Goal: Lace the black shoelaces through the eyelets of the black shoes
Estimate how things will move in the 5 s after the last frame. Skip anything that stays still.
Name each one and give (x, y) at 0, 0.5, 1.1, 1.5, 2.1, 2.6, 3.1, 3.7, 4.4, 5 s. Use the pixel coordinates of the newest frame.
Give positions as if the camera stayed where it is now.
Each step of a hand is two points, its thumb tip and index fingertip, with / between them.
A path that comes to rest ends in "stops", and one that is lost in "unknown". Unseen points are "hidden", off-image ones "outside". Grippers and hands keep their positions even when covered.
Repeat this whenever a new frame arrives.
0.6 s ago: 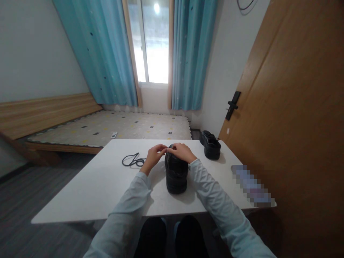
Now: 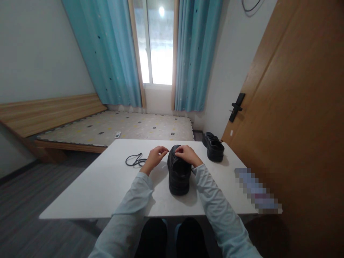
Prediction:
left hand: (168, 152)/(168, 152) (168, 154)/(169, 154) (171, 154)/(170, 154) (172, 152)/(170, 155) (171, 153)/(170, 152) (172, 153)/(170, 155) (172, 154)/(170, 156) (172, 153)/(170, 152) (172, 152)/(171, 151) (175, 150)/(176, 144)
right hand: (176, 154)/(175, 153) (175, 154)/(174, 153) (175, 154)/(173, 152) (175, 153)/(173, 153) (174, 155)/(173, 153) (175, 153)/(174, 153) (175, 154)/(173, 153) (180, 148)/(180, 149) (188, 140)/(189, 142) (183, 145)/(183, 145)

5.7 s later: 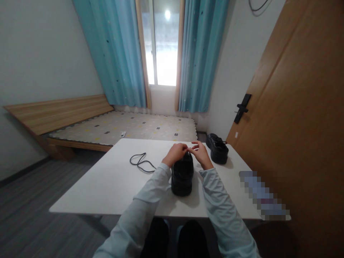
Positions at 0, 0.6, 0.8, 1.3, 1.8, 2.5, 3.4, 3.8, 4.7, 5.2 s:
black shoelace: (142, 163) (144, 163) (144, 163) (145, 163) (145, 162) (145, 163) (143, 162) (142, 162) (166, 158) (167, 159)
left hand: (188, 149)/(189, 151) (189, 152)/(190, 152) (189, 152)/(190, 151) (189, 152)/(189, 153) (189, 153)/(189, 153) (189, 153)/(189, 153) (177, 149)/(176, 149) (173, 157)/(170, 157) (166, 147)/(164, 148) (157, 167)/(155, 162)
right hand: (188, 148)/(191, 143) (193, 153)/(193, 149) (193, 153)/(193, 150) (194, 154)/(193, 151) (193, 153)/(192, 151) (190, 155)/(192, 155) (197, 150)/(198, 151) (200, 145)/(202, 147) (236, 137)/(234, 142) (212, 135)/(212, 137)

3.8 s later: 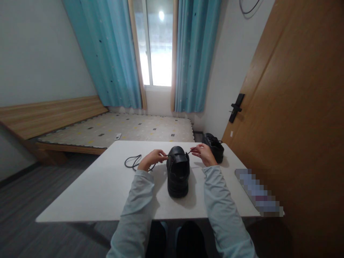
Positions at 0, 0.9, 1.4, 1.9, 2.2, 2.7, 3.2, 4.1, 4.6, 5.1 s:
black shoelace: (137, 165) (161, 160) (162, 160) (162, 160) (162, 160) (162, 161) (162, 159) (170, 149) (178, 147) (180, 148)
left hand: (169, 158)/(166, 158) (161, 149)/(159, 149) (153, 168)/(150, 164) (151, 167)/(156, 166) (154, 170)/(156, 166) (156, 169)/(157, 166) (167, 148)/(168, 147) (178, 146)/(177, 145) (175, 142)/(174, 142) (173, 142)/(172, 143)
right hand: (195, 145)/(198, 147) (230, 136)/(229, 141) (207, 135)/(206, 137) (195, 140)/(197, 141) (195, 140)/(197, 141) (190, 144)/(189, 142) (183, 146)/(183, 145) (177, 147)/(178, 147) (190, 143)/(187, 142) (186, 157)/(188, 156)

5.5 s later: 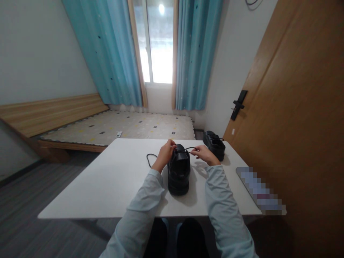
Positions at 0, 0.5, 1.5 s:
black shoelace: (185, 149) (184, 146) (174, 137)
left hand: (175, 146)/(175, 146) (175, 146)/(175, 146) (166, 130)/(165, 130)
right hand: (190, 153)/(192, 154) (196, 141)/(198, 145) (191, 142)/(193, 145)

